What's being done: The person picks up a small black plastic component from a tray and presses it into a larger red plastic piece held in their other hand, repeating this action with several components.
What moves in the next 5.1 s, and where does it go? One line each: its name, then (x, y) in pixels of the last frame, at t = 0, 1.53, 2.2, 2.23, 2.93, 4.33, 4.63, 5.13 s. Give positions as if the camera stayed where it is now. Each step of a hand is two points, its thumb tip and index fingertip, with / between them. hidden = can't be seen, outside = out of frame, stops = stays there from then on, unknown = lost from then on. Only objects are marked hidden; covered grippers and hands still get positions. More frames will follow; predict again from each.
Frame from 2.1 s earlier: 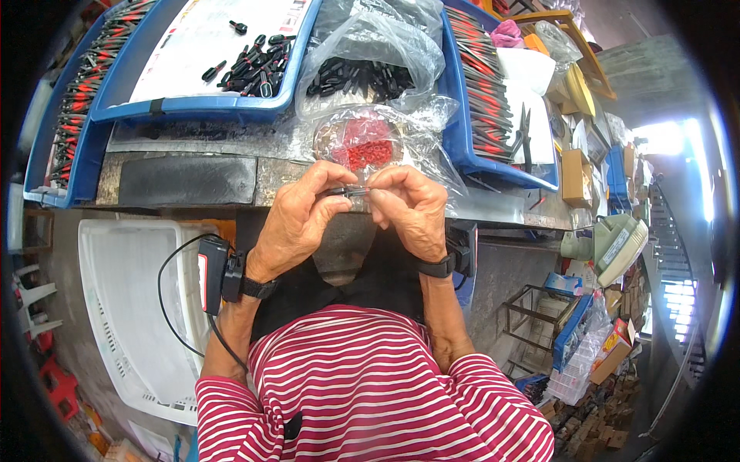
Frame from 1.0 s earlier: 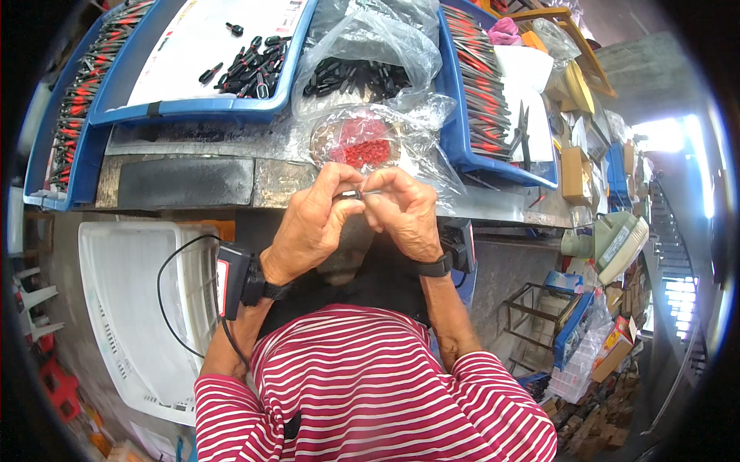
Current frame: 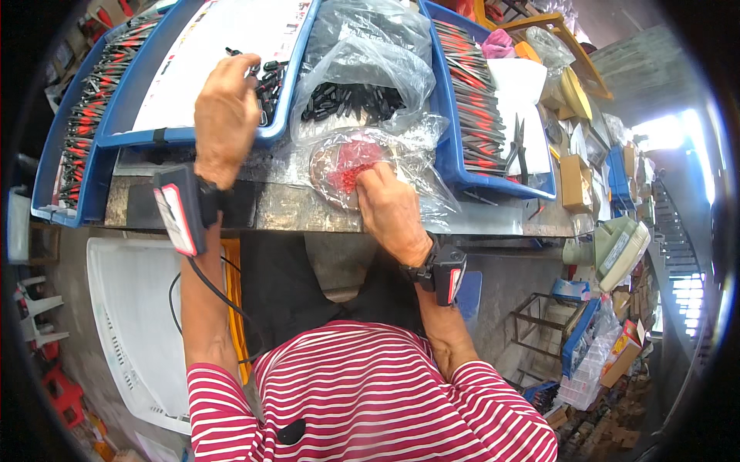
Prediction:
small black plastic component: hidden (338, 119) (368, 190) (369, 190) (363, 191) (353, 197) (352, 210) (339, 221)
left hand: (247, 79)/(256, 61) (344, 131)/(338, 108) (367, 198)/(368, 192) (367, 198)/(368, 192) (368, 200)/(373, 180) (349, 203)/(353, 192) (354, 217)/(355, 203) (351, 226)/(341, 199)
right hand: (361, 186)/(362, 181) (376, 178)/(378, 178) (383, 181)/(382, 178) (382, 182)/(381, 179) (377, 198)/(379, 187) (381, 201)/(377, 190) (371, 206)/(371, 198) (369, 218)/(369, 210)

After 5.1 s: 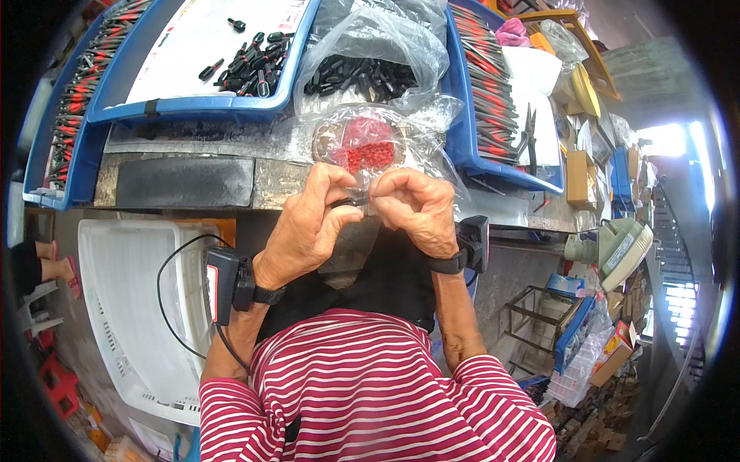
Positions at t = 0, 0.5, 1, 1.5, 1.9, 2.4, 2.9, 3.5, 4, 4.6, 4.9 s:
small black plastic component: (343, 202) (349, 207) (236, 83) hidden hidden hidden hidden hidden hidden hidden hidden
left hand: (357, 209)/(347, 179) (359, 212)/(351, 181) (252, 83)/(251, 72) (296, 61)/(304, 45) (357, 88)/(374, 74) (359, 86)/(366, 70) (364, 174)/(368, 163) (372, 182)/(376, 162) (365, 180)/(374, 159) (363, 172)/(368, 162) (359, 182)/(365, 171)
right hand: (376, 201)/(376, 192) (364, 208)/(360, 196) (387, 168)/(387, 159) (362, 165)/(365, 162) (366, 164)/(369, 159) (378, 162)/(380, 157) (390, 158)/(389, 154) (389, 170)/(387, 165) (378, 180)/(383, 163) (366, 205)/(382, 161) (386, 187)/(383, 168)

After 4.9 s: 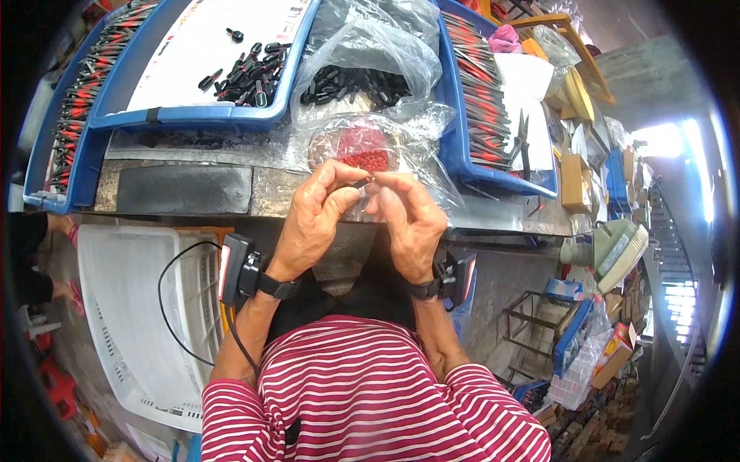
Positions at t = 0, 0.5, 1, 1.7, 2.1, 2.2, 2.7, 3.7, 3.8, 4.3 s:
small black plastic component: (361, 182) (355, 200) (343, 212) (250, 102) hidden hidden hidden hidden hidden hidden
small black plastic component: hidden hidden hidden hidden hidden hidden hidden (336, 106) (349, 110) (370, 169)
left hand: (355, 189)/(361, 178) (353, 209)/(354, 194) (351, 220)/(345, 192) (265, 102)/(263, 88) (223, 70)/(221, 62) (230, 72)/(230, 61) (343, 95)/(351, 84) (344, 108)/(337, 102) (344, 117)/(335, 114) (360, 179)/(360, 164)
right hand: (381, 194)/(378, 176) (376, 198)/(371, 189) (372, 211)/(366, 201) (385, 178)/(386, 167) (363, 177)/(364, 171) (360, 176)/(362, 171) (364, 178)/(368, 174) (377, 168)/(380, 167) (378, 168)/(380, 166) (388, 166)/(386, 164)

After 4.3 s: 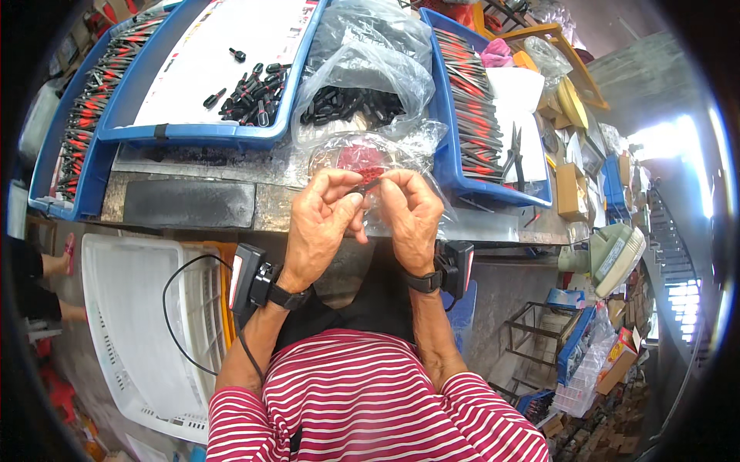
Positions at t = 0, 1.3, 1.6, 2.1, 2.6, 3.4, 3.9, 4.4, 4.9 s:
small black plastic component: (367, 186) (361, 188) (357, 184) (357, 203) (350, 218) (347, 226) (249, 100) hidden hidden
left hand: (357, 195)/(357, 181) (358, 201)/(364, 178) (353, 192)/(357, 171) (350, 208)/(352, 197) (347, 223)/(345, 212) (352, 228)/(348, 212) (255, 104)/(255, 86) (256, 86)/(264, 67) (344, 112)/(342, 103)
right hand: (384, 183)/(382, 180) (368, 207)/(374, 181) (360, 212)/(370, 178) (381, 203)/(377, 194) (372, 213)/(370, 206) (362, 228)/(358, 217) (377, 192)/(378, 183) (362, 184)/(367, 180) (361, 186)/(370, 182)

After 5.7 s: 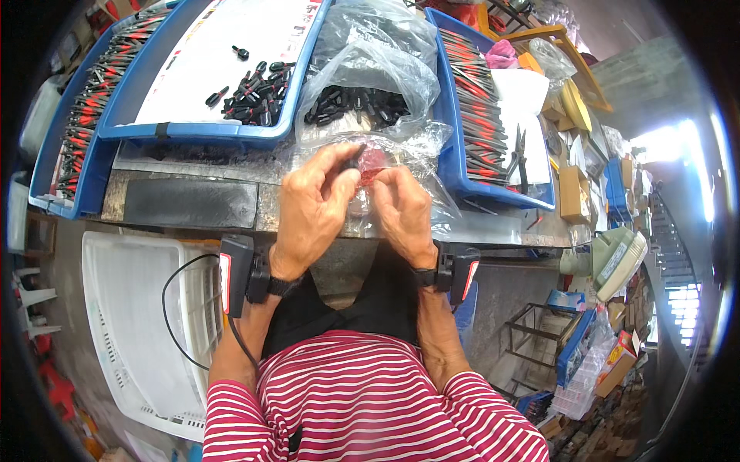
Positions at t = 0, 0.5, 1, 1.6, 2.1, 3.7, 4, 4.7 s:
small black plastic component: (354, 158) (364, 190) (364, 191) (363, 191) (367, 199) (374, 200) (372, 201) (360, 209)
left hand: (356, 173)/(355, 151) (361, 198)/(362, 186) (360, 200)/(369, 184) (358, 199)/(364, 181) (360, 201)/(373, 191) (366, 213)/(373, 189) (365, 212)/(371, 190) (356, 218)/(360, 202)
right hand: (378, 184)/(383, 183) (380, 182)/(384, 182) (381, 188)/(384, 187) (377, 198)/(376, 183) (378, 199)/(382, 190) (381, 201)/(388, 197) (377, 200)/(385, 197) (385, 206)/(383, 197)

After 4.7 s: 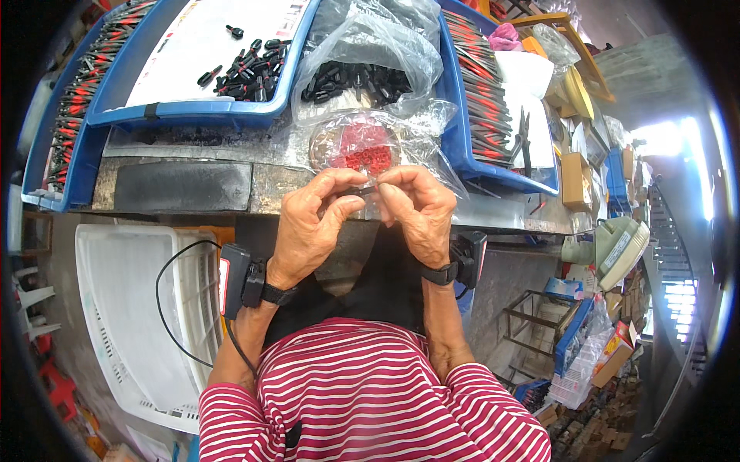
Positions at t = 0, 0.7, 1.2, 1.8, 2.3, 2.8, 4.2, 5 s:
small black plastic component: (360, 189) (352, 216) (339, 186) hidden hidden hidden hidden hidden
left hand: (356, 199)/(360, 182) (357, 220)/(350, 204) (342, 191)/(340, 163) (253, 63)/(253, 50) (323, 104)/(336, 87) (331, 99)/(336, 85) (357, 196)/(362, 173) (354, 191)/(361, 159)
right hand: (386, 186)/(385, 177) (375, 209)/(371, 200) (370, 191)/(363, 175) (358, 171)/(362, 169) (360, 171)/(366, 168) (370, 166)/(372, 164) (378, 178)/(378, 169) (370, 188)/(375, 166)

